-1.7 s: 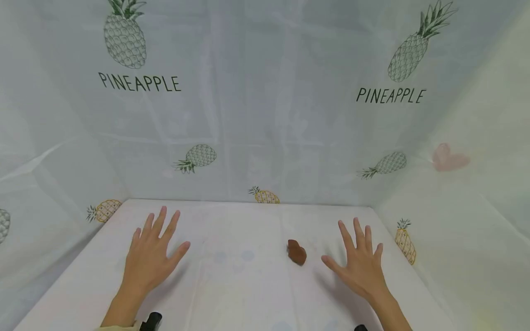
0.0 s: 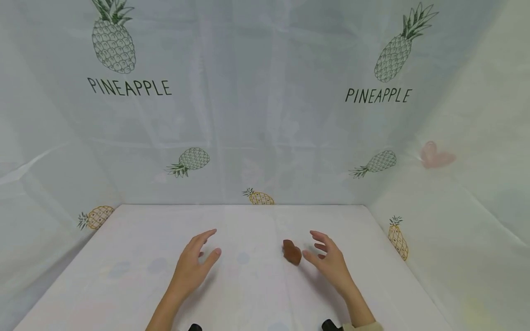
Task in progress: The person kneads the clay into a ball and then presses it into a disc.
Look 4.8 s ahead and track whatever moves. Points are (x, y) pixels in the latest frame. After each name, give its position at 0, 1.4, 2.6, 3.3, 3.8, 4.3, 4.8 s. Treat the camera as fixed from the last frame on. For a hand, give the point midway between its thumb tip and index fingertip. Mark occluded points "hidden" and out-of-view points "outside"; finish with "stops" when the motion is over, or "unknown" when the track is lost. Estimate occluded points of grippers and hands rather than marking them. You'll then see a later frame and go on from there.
brown lump of clay: (291, 252) (291, 252) (288, 251) (283, 252) (274, 255) (267, 257) (262, 259)
left hand: (217, 243) (244, 245) (244, 244) (241, 239) (240, 235) (236, 233) (230, 231)
right hand: (308, 246) (292, 250) (289, 252) (284, 253) (275, 255) (269, 256) (264, 257)

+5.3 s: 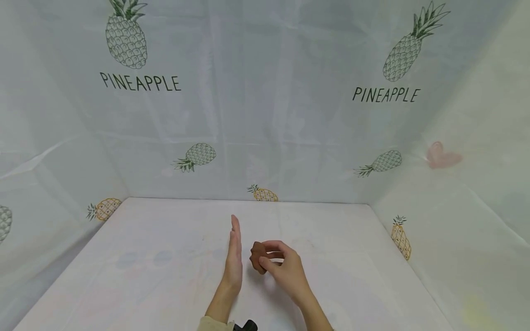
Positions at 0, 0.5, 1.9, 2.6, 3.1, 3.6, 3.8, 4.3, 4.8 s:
brown lump of clay: (259, 257) (257, 255) (261, 245) (276, 247) (271, 244) (277, 241) (266, 242) (280, 244) (276, 246)
left hand: (233, 225) (234, 223) (238, 215) (260, 222) (249, 217) (258, 220) (243, 212) (264, 222) (252, 216)
right hand: (260, 255) (258, 254) (273, 229) (297, 216) (302, 216) (300, 212) (291, 217) (315, 211) (301, 212)

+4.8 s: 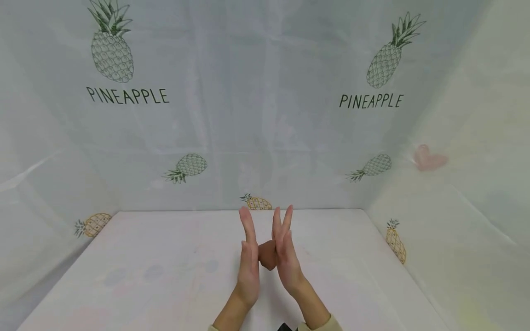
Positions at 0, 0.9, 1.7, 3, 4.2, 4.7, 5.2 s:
brown lump of clay: (267, 255) (267, 254) (246, 251) (257, 248) (267, 248) (257, 252) (280, 255)
left hand: (242, 225) (248, 226) (222, 216) (234, 222) (243, 226) (235, 221) (264, 235)
right hand: (291, 219) (293, 218) (274, 229) (282, 224) (290, 223) (286, 226) (305, 215)

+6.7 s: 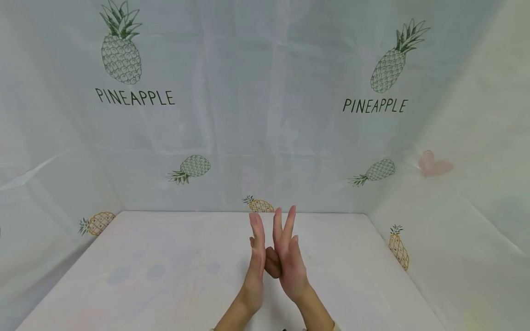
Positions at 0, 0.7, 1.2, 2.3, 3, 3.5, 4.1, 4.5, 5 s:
brown lump of clay: (273, 262) (256, 265) (262, 265) (272, 268) (252, 268) (278, 270) (273, 269) (261, 269) (264, 270)
left hand: (253, 233) (228, 225) (242, 228) (255, 235) (226, 221) (261, 235) (254, 233) (238, 227) (242, 230)
right hand: (297, 222) (272, 231) (289, 226) (291, 224) (274, 232) (302, 220) (295, 221) (278, 228) (288, 224)

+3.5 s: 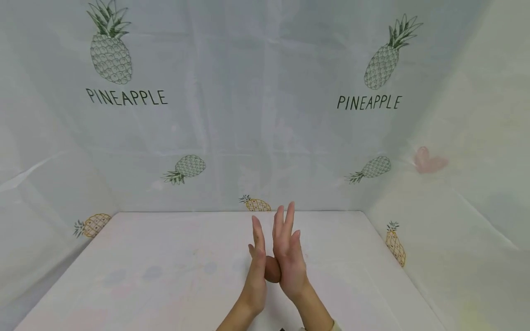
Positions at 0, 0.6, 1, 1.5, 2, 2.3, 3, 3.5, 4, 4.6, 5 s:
brown lump of clay: (272, 269) (268, 269) (255, 269) (259, 270) (268, 269) (260, 268) (249, 270) (267, 268) (265, 268) (259, 269) (269, 269)
left hand: (255, 234) (248, 232) (232, 227) (237, 229) (249, 233) (237, 229) (226, 222) (249, 231) (246, 232) (236, 227) (249, 232)
right hand: (296, 218) (289, 220) (272, 227) (282, 223) (292, 219) (282, 223) (270, 228) (293, 218) (286, 221) (284, 222) (304, 215)

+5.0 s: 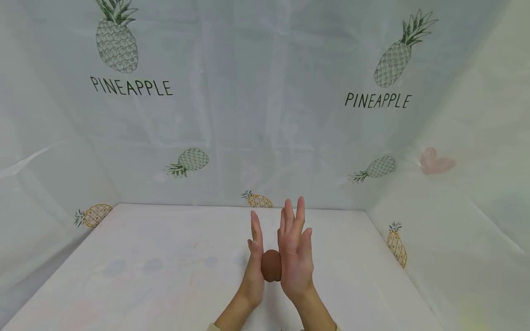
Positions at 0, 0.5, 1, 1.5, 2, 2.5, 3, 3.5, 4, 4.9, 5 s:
brown lump of clay: (272, 266) (273, 266) (257, 264) (257, 263) (264, 265) (247, 264) (263, 265) (254, 266) stops
left hand: (253, 228) (259, 233) (235, 220) (237, 219) (246, 223) (222, 211) (250, 223) (238, 218) (245, 219) (246, 221) (240, 218)
right hand: (309, 213) (301, 214) (276, 220) (280, 221) (283, 218) (267, 227) (284, 219) (272, 221) (279, 220) (272, 221) (269, 223)

